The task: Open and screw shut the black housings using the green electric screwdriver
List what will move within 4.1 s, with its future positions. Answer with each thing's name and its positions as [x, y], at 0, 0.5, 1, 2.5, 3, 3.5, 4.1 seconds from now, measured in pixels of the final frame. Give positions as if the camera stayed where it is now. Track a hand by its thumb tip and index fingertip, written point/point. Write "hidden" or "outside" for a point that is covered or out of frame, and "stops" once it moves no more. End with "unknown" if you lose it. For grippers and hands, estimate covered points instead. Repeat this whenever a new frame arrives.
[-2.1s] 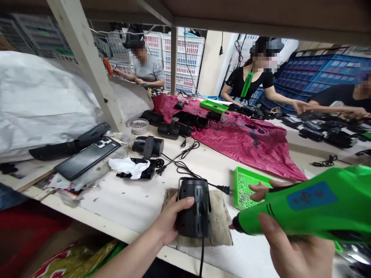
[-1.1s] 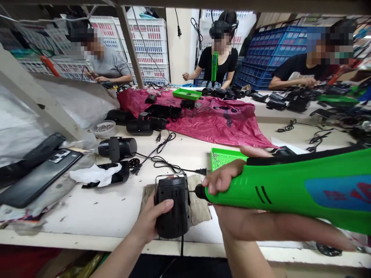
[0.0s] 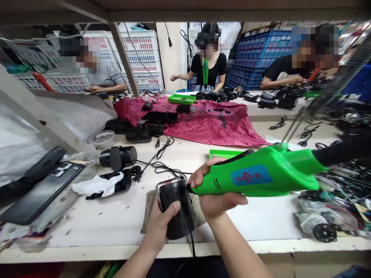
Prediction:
green electric screwdriver: [252, 175] [240, 199] [167, 186] hidden [193, 252] [250, 250] [236, 204]
black housing body with power cord: [176, 208] [178, 208] [173, 207] [176, 206] [171, 204] [172, 206] [170, 202]
left hand: [179, 198]/[172, 186] [180, 199]/[172, 180] [177, 199]/[172, 186] [179, 201]/[173, 185] [175, 197]/[169, 186] [173, 196]/[169, 186] [172, 194]/[164, 183]
right hand: [248, 213]/[209, 165] [253, 191]/[235, 153] [168, 197]/[162, 168] unknown

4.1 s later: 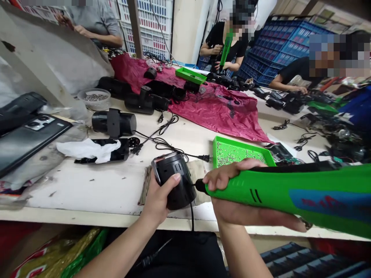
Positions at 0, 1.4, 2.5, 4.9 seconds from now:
black housing body with power cord: [174, 181] [176, 183] [175, 188] [177, 194]
left hand: [179, 172]/[168, 160] [177, 173]/[171, 163] [174, 178]/[172, 164] [183, 181]/[174, 161]
right hand: [341, 243]/[244, 173] outside/[300, 156] unknown

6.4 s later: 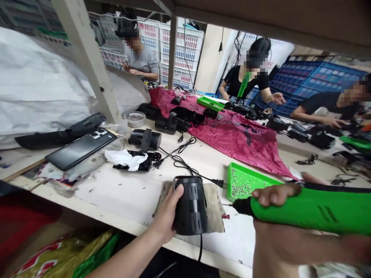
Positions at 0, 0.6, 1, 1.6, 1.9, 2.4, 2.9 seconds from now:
green electric screwdriver: hidden [242, 127] [242, 127] [242, 127] [242, 127] [242, 127] [184, 128]
black housing body with power cord: [190, 205] [184, 174] [192, 214] [179, 254] [159, 202] [180, 207] [181, 217]
black housing cover with bracket: hidden hidden hidden hidden hidden [187, 204] [188, 213]
left hand: [181, 181]/[188, 183] [155, 161]/[194, 160] [144, 186]/[176, 183] [162, 237]/[183, 225] [145, 180]/[172, 182] [175, 190]/[180, 182] [180, 190]/[184, 191]

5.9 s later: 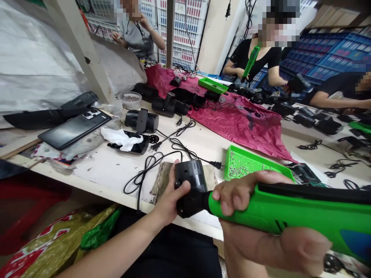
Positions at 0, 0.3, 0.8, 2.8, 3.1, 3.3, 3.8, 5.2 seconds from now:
green electric screwdriver: [296, 214] [313, 203] [244, 119] stops
black housing body with power cord: [187, 189] [187, 185] [178, 180] [175, 181] [175, 180] [175, 178] [175, 176] [177, 179]
black housing cover with bracket: [195, 185] [196, 181] [188, 172] [189, 177] [189, 175] [194, 172] [202, 170] [202, 160]
left hand: [194, 181]/[178, 161] [194, 179]/[177, 161] [177, 173]/[160, 157] unknown
right hand: [331, 234]/[263, 176] outside/[346, 171] [230, 195]/[226, 178] [178, 192]/[197, 168] [178, 190]/[198, 168] [186, 185]/[201, 169] [208, 179]/[202, 171] [204, 172]/[218, 159]

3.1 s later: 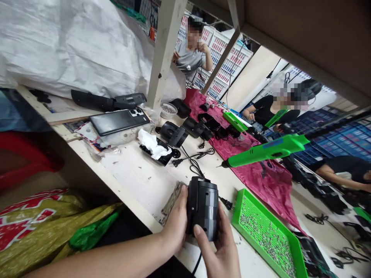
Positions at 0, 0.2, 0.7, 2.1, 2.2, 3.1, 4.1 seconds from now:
black housing body with power cord: [194, 208] [195, 206] [193, 203] [194, 207] [194, 209] [196, 211] [199, 216]
black housing cover with bracket: [208, 208] [214, 207] [221, 207] [218, 196] stops
left hand: [188, 185]/[199, 187] [187, 184]/[199, 188] [183, 182]/[202, 192] [186, 185]/[203, 195] stops
right hand: [199, 223]/[217, 204] [210, 222]/[219, 206] [231, 223]/[220, 209] [223, 211]/[237, 201] [229, 217]/[236, 205] [215, 218]/[210, 216] [197, 242]/[211, 221]

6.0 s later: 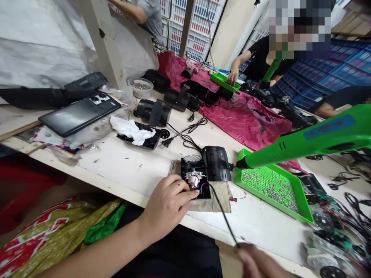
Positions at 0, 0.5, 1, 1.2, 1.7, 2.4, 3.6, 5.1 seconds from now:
black housing body with power cord: [195, 179] [196, 177] [199, 176] [198, 174] [200, 174] [199, 173] [199, 176] [196, 175]

